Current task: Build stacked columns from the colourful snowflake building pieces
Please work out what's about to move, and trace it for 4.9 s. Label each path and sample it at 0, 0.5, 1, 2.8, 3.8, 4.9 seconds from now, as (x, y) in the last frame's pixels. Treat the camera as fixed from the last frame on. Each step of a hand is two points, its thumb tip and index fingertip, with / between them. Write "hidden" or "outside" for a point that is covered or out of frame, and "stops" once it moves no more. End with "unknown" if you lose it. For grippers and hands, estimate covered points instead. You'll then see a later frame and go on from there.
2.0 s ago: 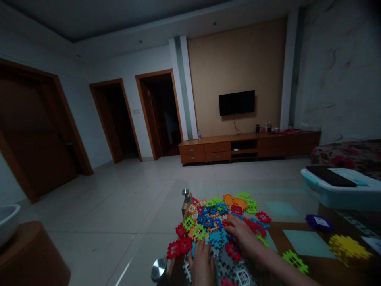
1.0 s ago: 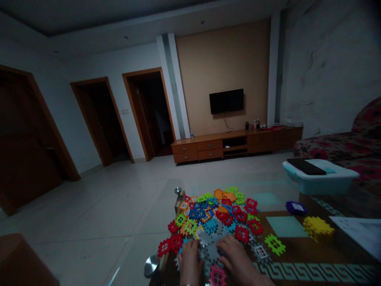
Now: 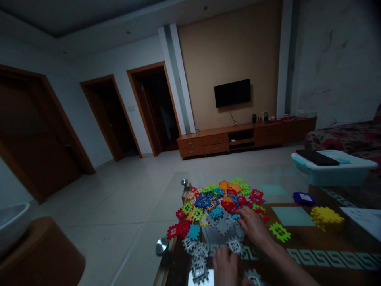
grey snowflake piece: (264, 237) (264, 237) (264, 237) (259, 236) (253, 239) hidden
grey snowflake piece: (199, 271) (194, 261) (195, 266) (252, 279) (252, 279) hidden
left hand: (240, 278)/(238, 261) (187, 265)/(189, 251) (182, 283)/(183, 254) outside/(234, 261) unknown
right hand: (241, 221)/(233, 216) (204, 266)/(195, 256) (205, 277)/(192, 262) (273, 248)/(260, 234) (266, 235)/(260, 236) (245, 252)/(237, 243)

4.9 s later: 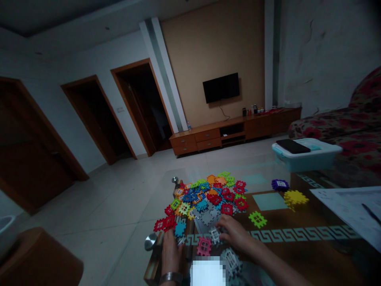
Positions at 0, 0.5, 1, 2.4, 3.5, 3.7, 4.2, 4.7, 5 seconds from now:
grey snowflake piece: (215, 236) (219, 230) (230, 259) hidden hidden hidden hidden hidden hidden
grey snowflake piece: hidden hidden hidden hidden (232, 225) (229, 253) (227, 258) stops
grey snowflake piece: hidden hidden hidden hidden (232, 208) (232, 208) (232, 210) (231, 212) (230, 215)
grey snowflake piece: (181, 240) (190, 249) (196, 251) hidden hidden hidden hidden hidden hidden
left hand: (178, 243)/(177, 231) (185, 258)/(186, 242) (189, 261)/(192, 241) (230, 270)/(239, 251) (203, 235)/(206, 229) (203, 235)/(206, 229) (206, 237)/(210, 230) (212, 237)/(217, 228) (216, 250)/(228, 242)
right hand: (225, 239)/(218, 232) (226, 233)/(217, 224) (228, 253)/(221, 249) (238, 218)/(229, 204) (236, 221)/(233, 225) (231, 248)/(225, 244) (236, 219)/(231, 210) (236, 214)/(233, 214) (232, 223)/(231, 212)

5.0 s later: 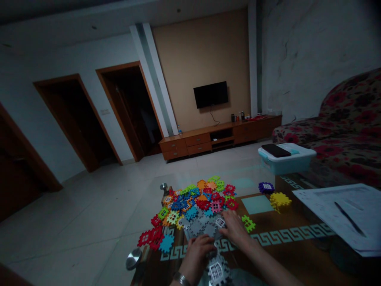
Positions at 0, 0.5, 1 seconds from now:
grey snowflake piece: (220, 222) (224, 228) (220, 272)
grey snowflake piece: (213, 249) (205, 243) (196, 242)
left hand: (206, 263)/(219, 252) (206, 261)/(206, 247) (194, 252)/(197, 243)
right hand: (223, 231)/(222, 219) (227, 227)/(226, 224) (220, 260)/(215, 259)

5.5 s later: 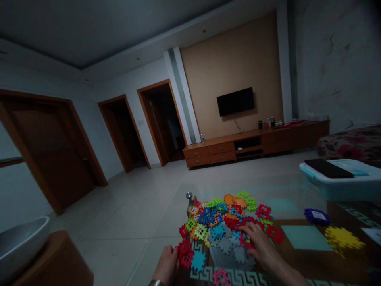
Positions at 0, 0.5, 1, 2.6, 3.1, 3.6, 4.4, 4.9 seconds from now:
pink snowflake piece: (221, 277) (218, 285) (234, 283) outside hidden hidden hidden hidden
red snowflake piece: (179, 253) (174, 282) outside hidden hidden hidden hidden hidden
red snowflake piece: hidden (249, 224) (249, 224) (242, 261) (244, 284) (244, 284) hidden hidden
red snowflake piece: hidden (185, 249) (185, 249) (189, 251) (208, 267) (231, 285) (246, 282) hidden
red snowflake piece: hidden (258, 229) (258, 229) (258, 229) (258, 229) (257, 228) (253, 231) (241, 277)
left hand: (176, 262)/(179, 253) (163, 277)/(168, 261) outside/(183, 274) (188, 250)/(190, 250) unknown
right hand: (253, 254)/(238, 234) outside/(213, 274) outside/(231, 274) (246, 257)/(241, 253) (253, 258)/(246, 248) (261, 236)/(255, 233) (259, 226)/(255, 231) (251, 262)/(246, 263)

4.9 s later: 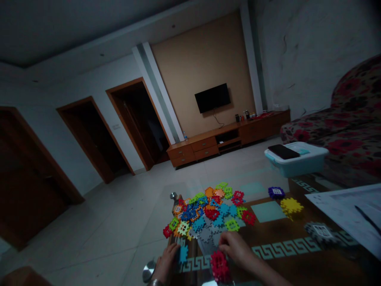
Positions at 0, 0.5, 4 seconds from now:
red snowflake piece: (212, 213) (212, 213) (218, 253)
left hand: (171, 264)/(179, 245) (170, 275)/(181, 251) outside/(167, 263)
right hand: (226, 246)/(222, 248) (249, 222)/(244, 216) (223, 246)/(218, 246)

